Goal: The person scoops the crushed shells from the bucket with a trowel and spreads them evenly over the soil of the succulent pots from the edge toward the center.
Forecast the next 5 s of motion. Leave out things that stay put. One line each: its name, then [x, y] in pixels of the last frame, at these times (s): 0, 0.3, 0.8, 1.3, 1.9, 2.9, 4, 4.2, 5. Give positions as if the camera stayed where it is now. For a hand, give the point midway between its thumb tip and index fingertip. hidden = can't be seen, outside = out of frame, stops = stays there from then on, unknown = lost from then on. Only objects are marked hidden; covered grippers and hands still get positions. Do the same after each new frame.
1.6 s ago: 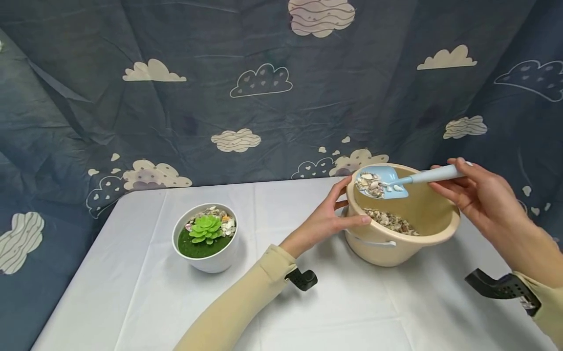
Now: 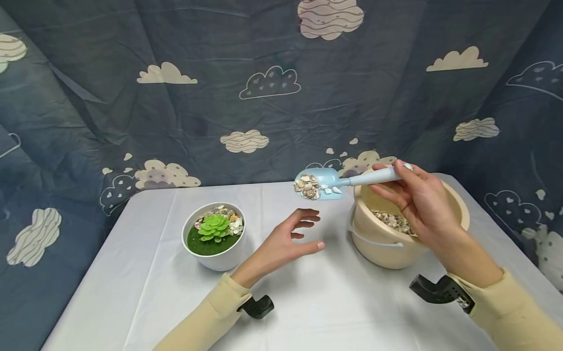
light blue trowel: [342, 181] [331, 181] [314, 184] [303, 191] [290, 198] [278, 208] [273, 202] [273, 202] [269, 200]
left hand: [330, 228] [317, 242] [292, 261] [259, 274] [204, 270] [205, 232] [211, 227] stops
right hand: [400, 164] [386, 165] [367, 168] [354, 173] [340, 179] [324, 188] [315, 183] [314, 182] [309, 179]

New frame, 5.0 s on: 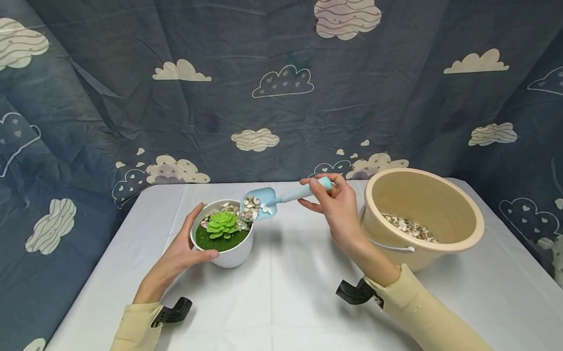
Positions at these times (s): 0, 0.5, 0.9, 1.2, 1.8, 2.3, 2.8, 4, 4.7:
right hand: [320, 179] [317, 178] [314, 178] [313, 177] [314, 179] [314, 181] [314, 182] [312, 184] [309, 188]

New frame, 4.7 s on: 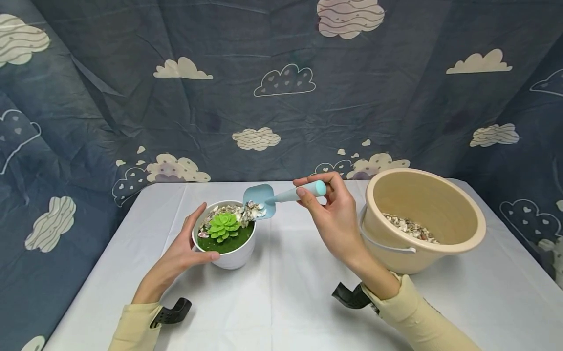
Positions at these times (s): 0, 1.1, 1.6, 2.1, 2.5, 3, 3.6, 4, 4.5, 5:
light blue trowel: [277, 197] [270, 195] [269, 195] [277, 191] [286, 191] [299, 190] [328, 190] [350, 191] [383, 189] [421, 178]
right hand: [310, 187] [298, 191] [301, 194] [317, 186] [333, 179] [352, 176] [387, 173] [414, 168] [452, 161] [494, 150]

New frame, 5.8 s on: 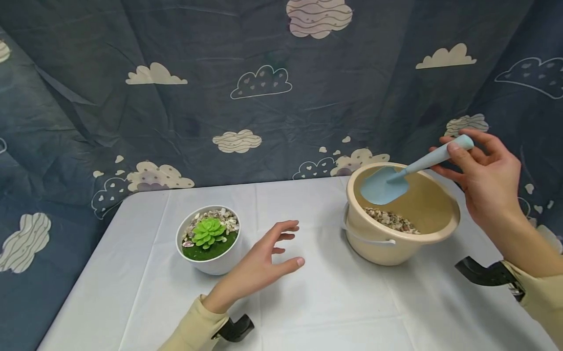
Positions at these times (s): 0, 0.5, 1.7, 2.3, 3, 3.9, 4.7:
light blue trowel: [405, 173] [400, 181] [396, 185] [395, 188] [394, 201] [387, 201] [396, 201]
left hand: [311, 240] [330, 223] [368, 192] stops
right hand: [460, 140] [444, 147] [431, 150] [417, 156] [404, 170] [394, 175] [426, 170]

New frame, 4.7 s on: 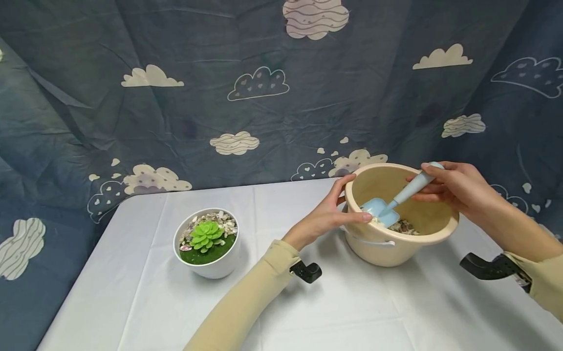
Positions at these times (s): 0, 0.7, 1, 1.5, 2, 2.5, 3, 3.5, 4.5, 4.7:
light blue trowel: [395, 202] [412, 190] [414, 188] [408, 182] [398, 180] [389, 179] [378, 178] [370, 178] [365, 181] [363, 181]
left hand: [369, 194] [369, 194] [367, 192] [367, 192] [360, 198] [347, 216] [329, 244] [294, 269] [183, 263] [189, 249]
right hand: [424, 170] [456, 164] [459, 164] [463, 160] [457, 161] [447, 159] [434, 157] [424, 157] [418, 160] [416, 160]

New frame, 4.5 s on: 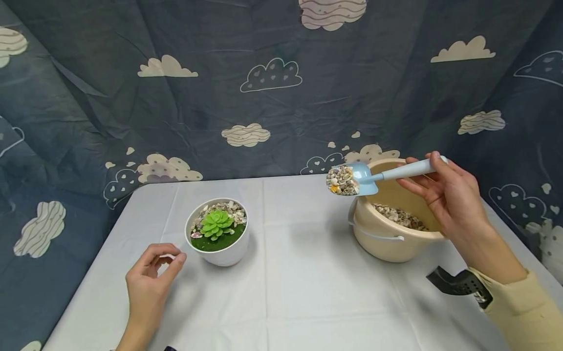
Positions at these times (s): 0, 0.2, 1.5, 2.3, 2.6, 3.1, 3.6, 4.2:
light blue trowel: [376, 176] [375, 177] [335, 181] [310, 187] [300, 188] [286, 194] [277, 198] [274, 199]
left hand: [194, 251] [199, 238] [214, 227] stops
right hand: [432, 156] [431, 157] [391, 158] [361, 164] [352, 168] [335, 174] [323, 177] [318, 179]

